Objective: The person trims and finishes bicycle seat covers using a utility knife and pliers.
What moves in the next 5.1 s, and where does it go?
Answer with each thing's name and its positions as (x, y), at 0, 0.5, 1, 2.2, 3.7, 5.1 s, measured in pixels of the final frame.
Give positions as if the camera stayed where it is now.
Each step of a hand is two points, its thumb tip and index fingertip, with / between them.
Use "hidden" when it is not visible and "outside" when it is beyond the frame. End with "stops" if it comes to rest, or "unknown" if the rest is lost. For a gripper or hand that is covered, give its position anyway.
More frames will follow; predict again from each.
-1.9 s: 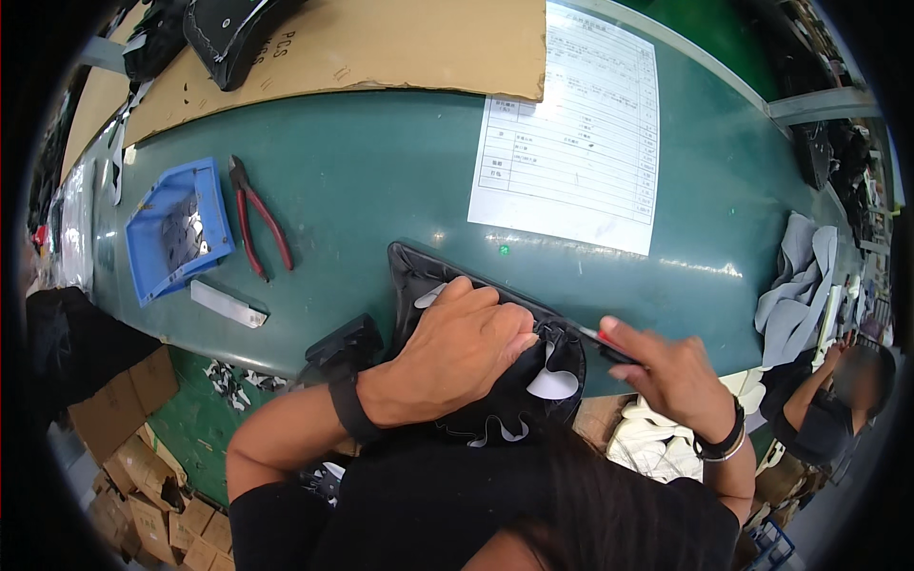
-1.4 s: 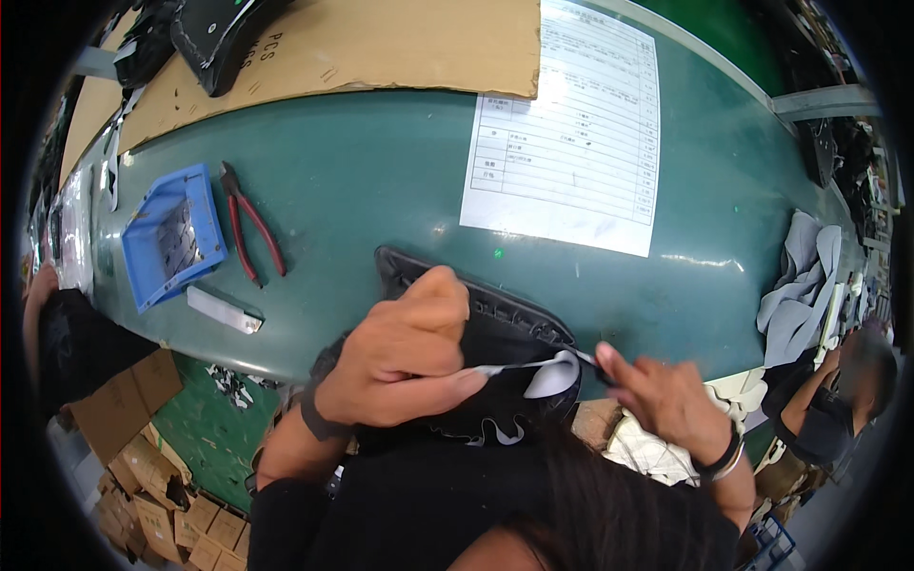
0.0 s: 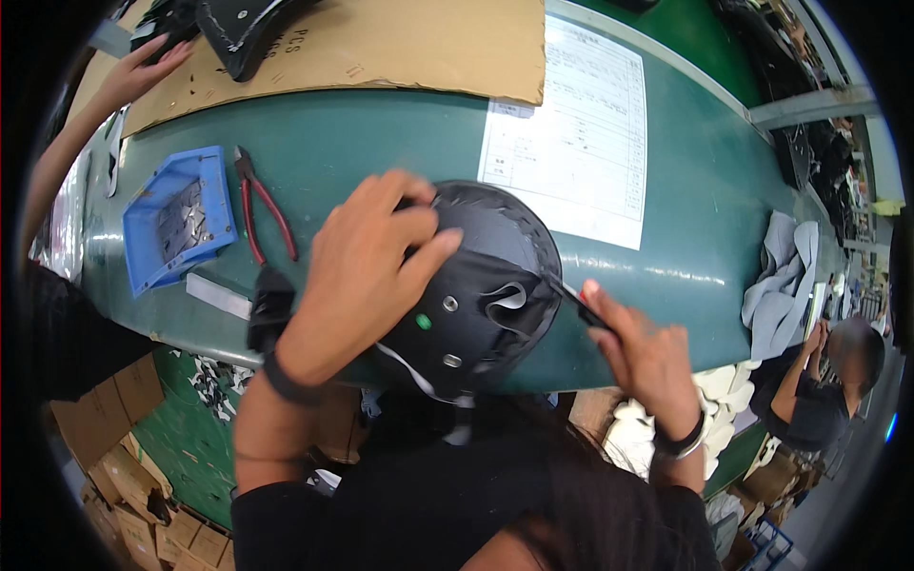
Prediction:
red utility knife: (586, 308) (557, 285) (565, 297) (585, 339) (570, 363) (561, 345)
black bicycle seat: (464, 293) (463, 329) (470, 333) (436, 291) (438, 300) (425, 254)
black and white fabric strip: hidden hidden hidden (434, 238) (506, 229) (384, 206)
left hand: (446, 244)/(408, 255) (503, 258)/(464, 266) (516, 294)/(486, 287) (542, 338)/(524, 333) (538, 193)/(539, 197) (528, 299)/(500, 302)
right hand: (597, 336)/(590, 285) (587, 318)/(562, 266) (588, 332)/(568, 274) (610, 366)/(594, 316) (577, 388)/(564, 334) (556, 372)/(577, 315)

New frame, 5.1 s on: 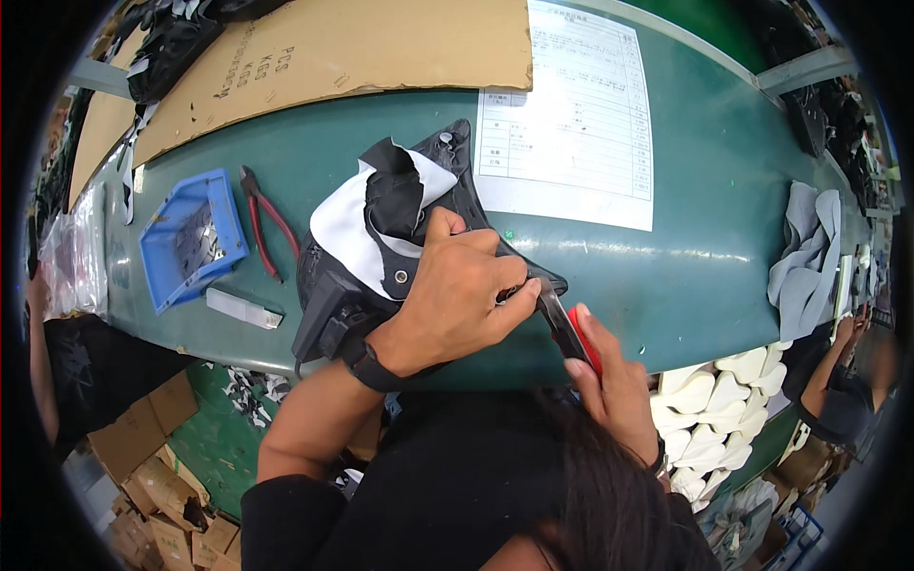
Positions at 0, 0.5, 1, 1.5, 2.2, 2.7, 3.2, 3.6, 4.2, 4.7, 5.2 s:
red utility knife: (571, 333) (543, 317) (518, 333) (566, 291) (590, 211) (616, 92) outside outside (652, 249) (591, 276) (606, 296)
black bicycle seat: (428, 250) (429, 257) (422, 256) (415, 247) (410, 253) (442, 173) (220, 95) stops
black bicycle seat: hidden hidden hidden hidden outside outside outside outside (477, 307) (438, 335) (416, 288)
black and white fabric strip: (378, 207) (365, 211) (361, 201) (342, 220) (293, 418) hidden hidden hidden hidden hidden hidden
left hand: (531, 287)/(502, 292) (495, 220)/(486, 248) (363, 154)/(378, 184) (486, 272)/(463, 253) (348, 480)/(350, 460) (380, 104)/(404, 133) (375, 113)/(394, 121) (413, 136)/(429, 141) (415, 289)/(427, 237) (509, 337)/(518, 293) (499, 332)/(508, 307)
right hand: (568, 361)/(585, 301) (536, 358)/(562, 301) (521, 368)/(541, 314) (558, 325)/(573, 268) (578, 230)/(585, 222) (607, 104)/(606, 98) outside outside (637, 254)/(629, 254) (596, 305)/(587, 245) (632, 322)/(574, 287)

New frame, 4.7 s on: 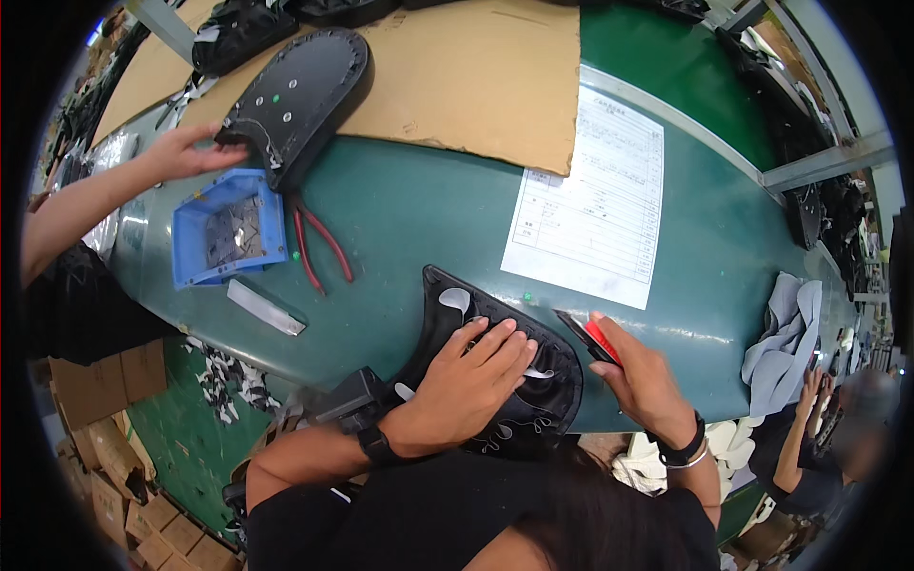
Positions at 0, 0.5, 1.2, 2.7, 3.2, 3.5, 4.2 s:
red utility knife: (593, 340) (601, 359) (582, 391) (573, 346) (580, 370) (575, 360) (590, 336)
black bicycle seat: (493, 364) (481, 326) (520, 331) (500, 290) (500, 306) (499, 254) (502, 354)
left hand: (515, 381)/(530, 345) (507, 376)/(519, 356) (541, 379)/(505, 374) (537, 299)/(505, 301) (524, 335)/(502, 331) (540, 339)/(501, 340) (487, 284)/(491, 250)
right hand: (592, 365)/(595, 314) (620, 383)/(577, 347) (595, 422)/(591, 367) (587, 377)/(584, 325) (586, 394)/(588, 345) (577, 389)/(574, 337) (578, 373)/(604, 328)

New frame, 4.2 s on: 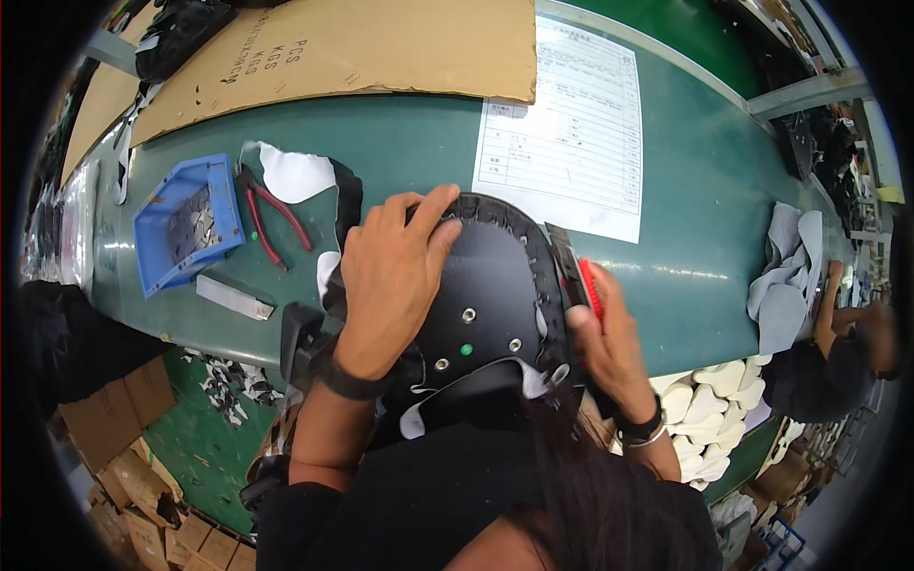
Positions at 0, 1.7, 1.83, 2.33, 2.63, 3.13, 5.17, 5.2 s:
red utility knife: (578, 278) (601, 330) (595, 346) (590, 295) (577, 303) (577, 274) (563, 301) (563, 305)
black bicycle seat: (471, 307) (457, 272) (470, 276) (434, 267) (441, 259) (430, 263) (453, 323) (453, 316)
black and white fabric strip: (314, 186) (356, 178) (350, 180) (331, 184) (348, 163) (320, 175) (426, 355) (426, 343)
left hand: (454, 232)/(453, 194) (538, 231)/(509, 278) (449, 175)/(461, 253) (557, 288)/(539, 278) (536, 199)/(511, 222) (557, 234)/(525, 239) (470, 159)/(475, 225) (412, 119)/(444, 205)
right hand: (570, 320)/(592, 267) (610, 359)/(595, 309) (602, 376)/(602, 327) (604, 326)/(600, 274) (577, 334)/(590, 283) (571, 298)/(585, 250) (577, 339)/(571, 284) (574, 346)/(574, 288)

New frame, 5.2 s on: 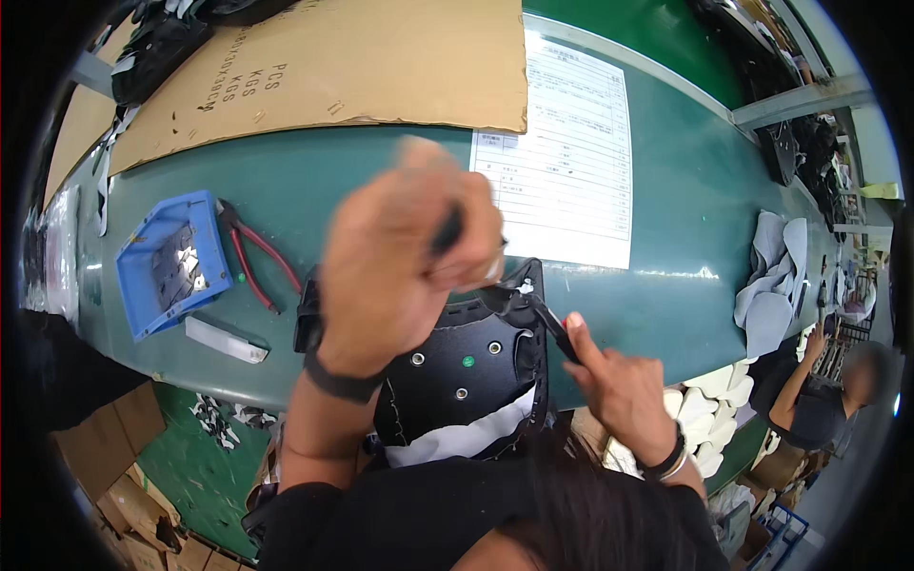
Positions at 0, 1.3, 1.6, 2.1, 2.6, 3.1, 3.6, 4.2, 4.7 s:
red utility knife: (561, 334) (538, 319) (554, 380) (577, 302) (457, 268) (319, 377) (331, 381) (327, 384) (325, 388)
red-handled pliers: (254, 254) (254, 254) (254, 254) (254, 254) (254, 254) (273, 245) (337, 345) (330, 372) (326, 380)
black bicycle seat: (460, 364) (445, 362) (446, 357) (466, 359) (197, 102) stops
black and white fabric strip: (460, 433) (461, 425) (338, 476) hidden hidden hidden hidden hidden hidden
left hand: (428, 190)/(458, 271) (489, 346)/(446, 357) (284, 524)/(276, 480) (391, 324)/(397, 307) (414, 266)/(444, 250) (289, 381)/(318, 366) (299, 385)/(335, 377) (296, 387)/(331, 380) (291, 390)/(328, 383)
right hand: (572, 373)/(572, 319) (553, 358)/(543, 303) (555, 409)/(563, 361) (559, 319)/(569, 289) (484, 215)/(456, 248) (311, 259)/(319, 234) (378, 358)/(376, 331) (377, 374)/(366, 348) (365, 389)/(387, 371)

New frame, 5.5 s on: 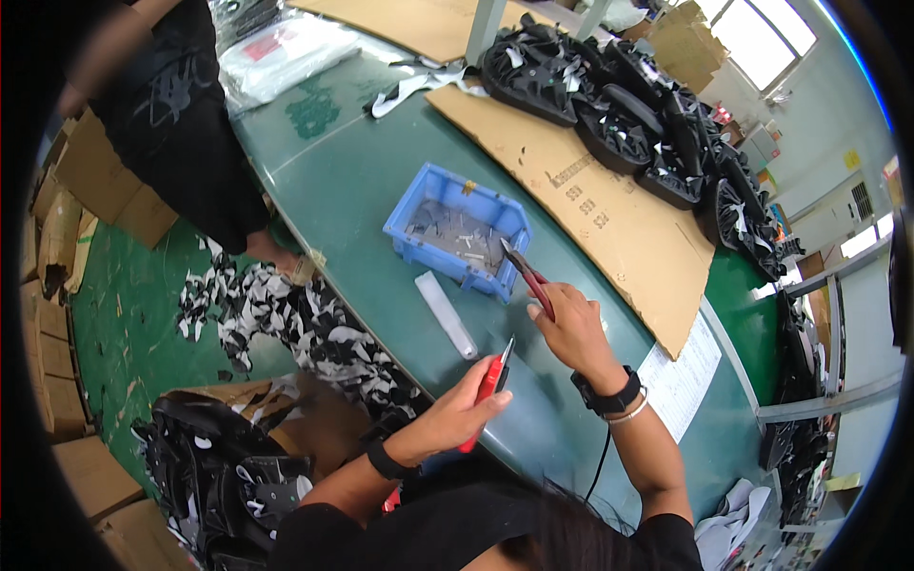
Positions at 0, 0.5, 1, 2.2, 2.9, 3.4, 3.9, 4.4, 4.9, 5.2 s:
red utility knife: (487, 393) (497, 364) (497, 364) (497, 364) hidden hidden hidden hidden hidden hidden
red-handled pliers: (528, 278) (586, 311) (586, 311) (586, 311) (586, 311) (586, 311) hidden hidden hidden hidden
black bicycle seat: (724, 217) (724, 217) (719, 215) (713, 365) stops
black bicycle seat: (528, 81) (528, 81) (528, 81) (542, 43) (531, 45) (531, 81) stops
black bicycle seat: hidden (701, 129) (701, 129) (652, 57) (646, 82) (672, 148) (710, 185) (710, 185) (710, 185) hidden
black bicycle seat: hidden hidden hidden hidden hidden (688, 143) (688, 143) (670, 150) (660, 192) (637, 207)
left hand: (504, 393)/(499, 370) (374, 3)/(462, 48) outside (534, 83)/(543, 48) (545, 95)/(551, 77) (705, 237)/(705, 229) (707, 117)/(696, 115) (695, 118)/(679, 93) (697, 186)/(677, 177) (673, 204)/(655, 195)
right hand: (531, 315)/(539, 304) (686, 345)/(696, 322) (736, 244)/(758, 202) (648, 105)/(638, 77) (609, 82)/(615, 78) (681, 210)/(683, 191) (776, 262)/(787, 249) (762, 271)/(761, 299) (762, 260)/(754, 265) (764, 290)/(758, 294)

